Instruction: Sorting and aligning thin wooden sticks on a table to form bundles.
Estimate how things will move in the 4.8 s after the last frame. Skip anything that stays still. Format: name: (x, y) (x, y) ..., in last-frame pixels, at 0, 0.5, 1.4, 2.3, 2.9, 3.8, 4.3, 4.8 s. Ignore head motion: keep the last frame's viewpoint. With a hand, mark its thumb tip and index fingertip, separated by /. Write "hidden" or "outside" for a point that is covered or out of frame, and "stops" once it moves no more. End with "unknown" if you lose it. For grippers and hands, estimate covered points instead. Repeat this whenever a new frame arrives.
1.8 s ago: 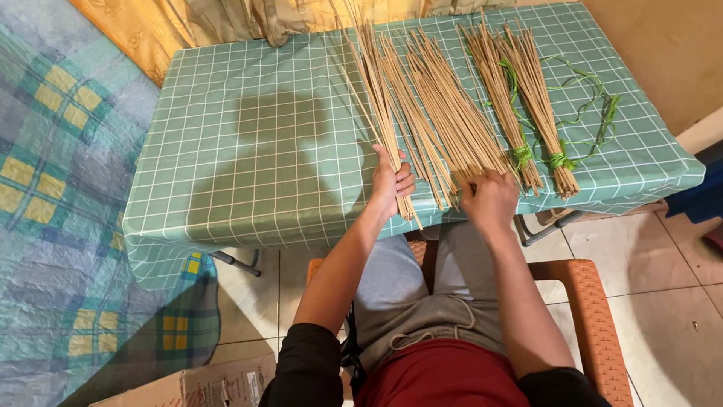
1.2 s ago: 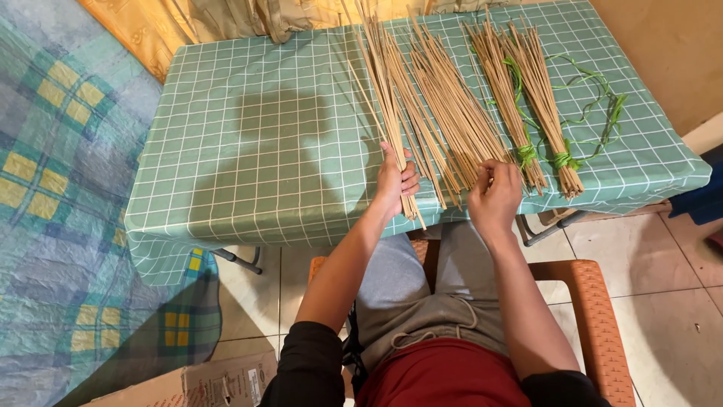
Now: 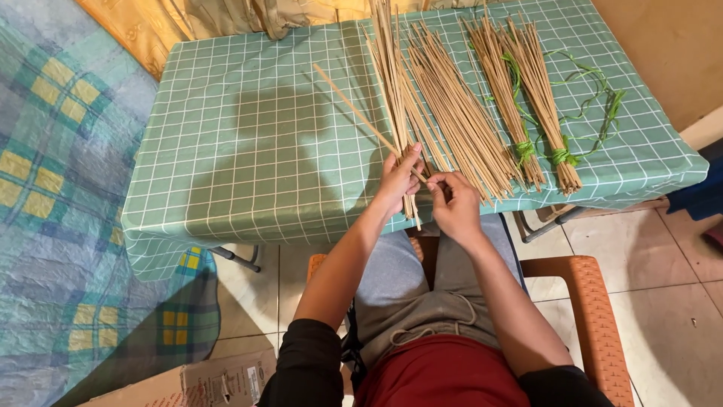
bunch of thin wooden sticks: (396, 111) (372, 113) (375, 111) (382, 110) (383, 111) (385, 113) stops
left hand: (418, 143)/(414, 156) (397, 137)/(404, 154) (389, 133)/(400, 158) (400, 139)/(404, 155) (405, 140)/(407, 155) (422, 151)/(408, 152) (425, 154)/(409, 152) (428, 156)/(412, 157)
right hand: (431, 183)/(430, 183) (422, 189)/(423, 188) (497, 169)/(493, 168) (453, 169)/(452, 172) (460, 168)/(457, 170) (433, 180)/(435, 180) (431, 183)/(434, 182) (424, 188)/(427, 185)

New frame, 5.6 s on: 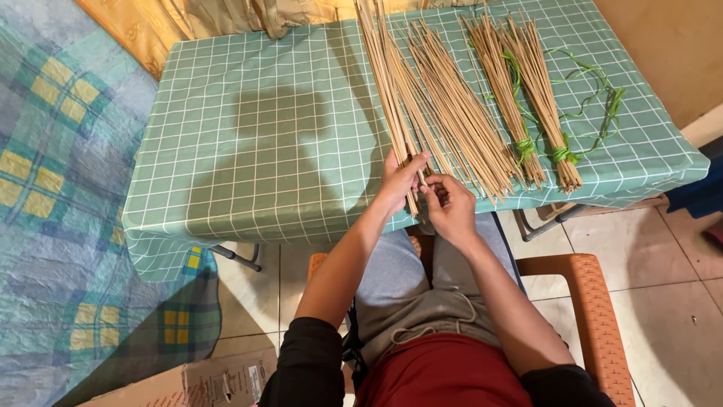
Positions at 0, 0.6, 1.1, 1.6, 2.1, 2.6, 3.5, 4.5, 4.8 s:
bunch of thin wooden sticks: (391, 111) (392, 110) (393, 110) (382, 111) stops
left hand: (427, 154)/(413, 157) (427, 154)/(412, 157) (428, 154)/(413, 157) (412, 146)/(408, 150) (410, 146)/(404, 151) (411, 146)/(405, 152) (402, 135)/(402, 155) stops
right hand: (424, 186)/(427, 183) (425, 187)/(427, 183) (425, 188)/(427, 181) (425, 190)/(423, 185) (420, 192)/(417, 189) (420, 187)/(415, 186) (428, 188)/(425, 179) (484, 168)/(481, 163) (491, 157)/(489, 150)

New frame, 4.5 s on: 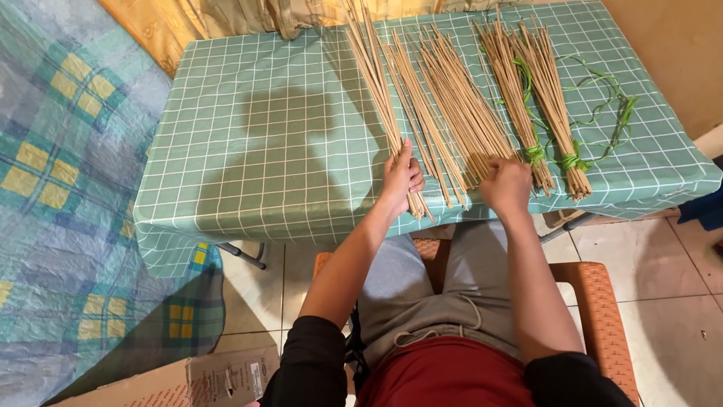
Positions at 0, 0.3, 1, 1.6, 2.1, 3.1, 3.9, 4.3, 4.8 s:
bunch of thin wooden sticks: (386, 115) (391, 115) (381, 114) (385, 115) (376, 122) (384, 120) (369, 109) (376, 101) (388, 99)
left hand: (405, 138)/(407, 161) (410, 138)/(411, 161) (415, 149)/(416, 162) (415, 148)/(416, 163) (403, 140)/(404, 159) (405, 141)/(408, 159) (416, 134)/(424, 160) (411, 127)/(428, 161) (437, 138)/(437, 175)
right hand: (492, 173)/(489, 168) (500, 162)/(499, 155) (421, 190)/(418, 177) (420, 190)/(419, 178) (467, 183)/(468, 178) (482, 179)/(501, 157) (433, 208)/(444, 186) (476, 196)/(464, 183) (442, 195)/(450, 183)

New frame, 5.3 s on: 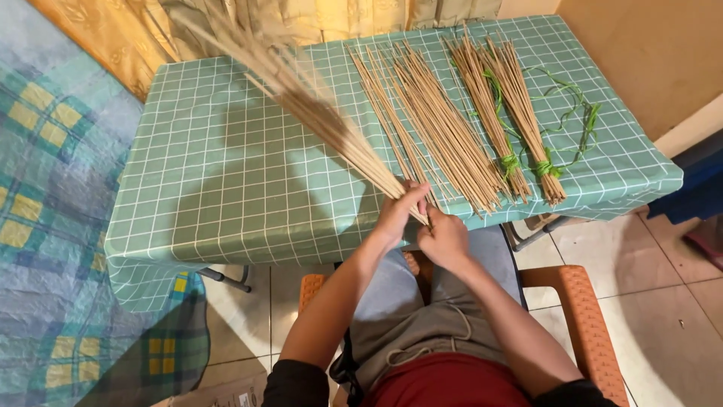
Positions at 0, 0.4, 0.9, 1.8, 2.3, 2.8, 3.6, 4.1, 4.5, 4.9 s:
bunch of thin wooden sticks: (337, 133) (342, 137) (377, 133) (364, 143) (378, 139) (367, 131) (361, 115) (396, 119) (391, 124) (359, 128)
left hand: (431, 183)/(426, 209) (417, 179)/(416, 178) (377, 161)/(405, 177) (375, 157)/(392, 168) (408, 148)/(408, 166) (385, 133)/(397, 165) (404, 133)/(400, 170) (418, 169)/(423, 177) (407, 177)/(417, 185) (369, 159)/(382, 170)
right hand: (425, 230)/(423, 222) (427, 234)/(428, 228) (404, 241)/(402, 235) (462, 182)/(462, 167) (434, 220)/(432, 207) (440, 224)/(436, 215) (407, 212)/(411, 217) (417, 215)/(413, 232) (410, 217)/(406, 236) (426, 222)/(436, 213)

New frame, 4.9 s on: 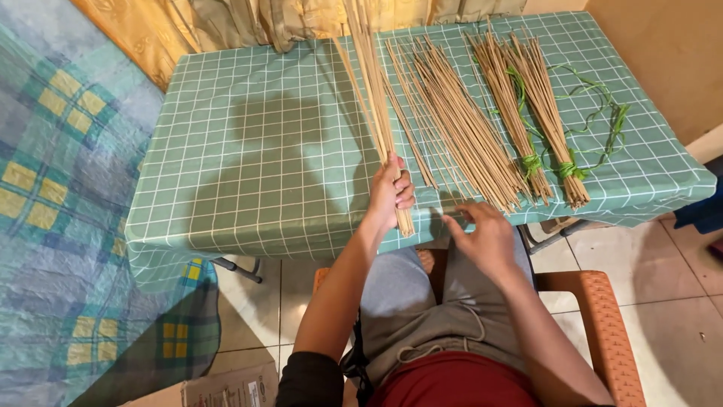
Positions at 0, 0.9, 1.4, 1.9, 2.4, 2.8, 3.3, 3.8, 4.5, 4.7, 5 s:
bunch of thin wooden sticks: (381, 122) (400, 128) (362, 128) (369, 130) (366, 128) (368, 127) (363, 129) (339, 136) (389, 127) stops
left hand: (389, 153)/(402, 165) (425, 165)/(423, 183) (388, 156)/(397, 177) (375, 155)/(399, 174) (377, 156)/(397, 173) (384, 156)/(399, 173) (400, 157)/(401, 178) (390, 157)/(392, 188) (427, 171)/(418, 203) (435, 173)/(422, 208) (425, 170)/(424, 202)
right hand: (445, 220)/(455, 212) (428, 244)/(426, 223) (438, 238)/(434, 235) (430, 188)/(434, 185) (449, 175)/(452, 179) (487, 176)/(482, 179) (423, 235)/(422, 238) (466, 229)/(436, 217) (407, 235)/(423, 211) (409, 233)/(421, 215) (405, 232)/(420, 217)

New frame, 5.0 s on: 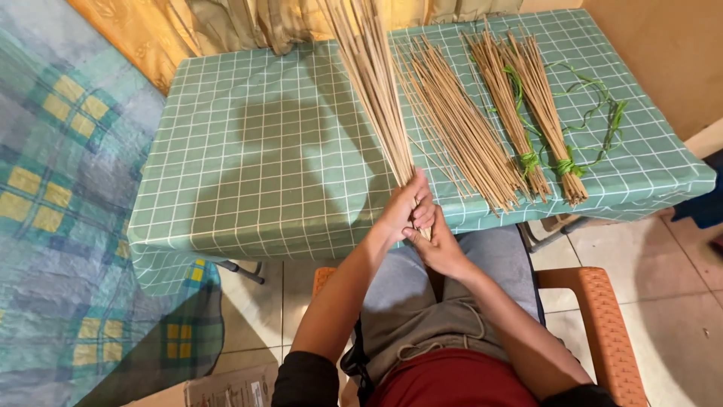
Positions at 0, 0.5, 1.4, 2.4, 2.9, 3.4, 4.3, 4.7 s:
bunch of thin wooden sticks: (389, 124) (332, 121) (321, 172) (316, 168) (319, 168) (317, 157) (282, 153) (292, 160)
green plastic string: (616, 116) (616, 116) (616, 116) (625, 103) outside (425, 110) (415, 134) (415, 124)
left hand: (420, 166)/(420, 199) (421, 171)/(416, 200) (398, 179)/(414, 184) (389, 176)/(404, 180) (392, 174)/(413, 180) (388, 132)/(413, 128) (377, 129)/(403, 132) (376, 121)/(402, 121)
right hand: (402, 229)/(417, 214) (423, 233)/(424, 237) (508, 173)/(504, 171) (619, 126)/(620, 127) outside/(613, 9) (430, 165)/(433, 161) (438, 183)/(430, 184) (447, 162)/(438, 158)

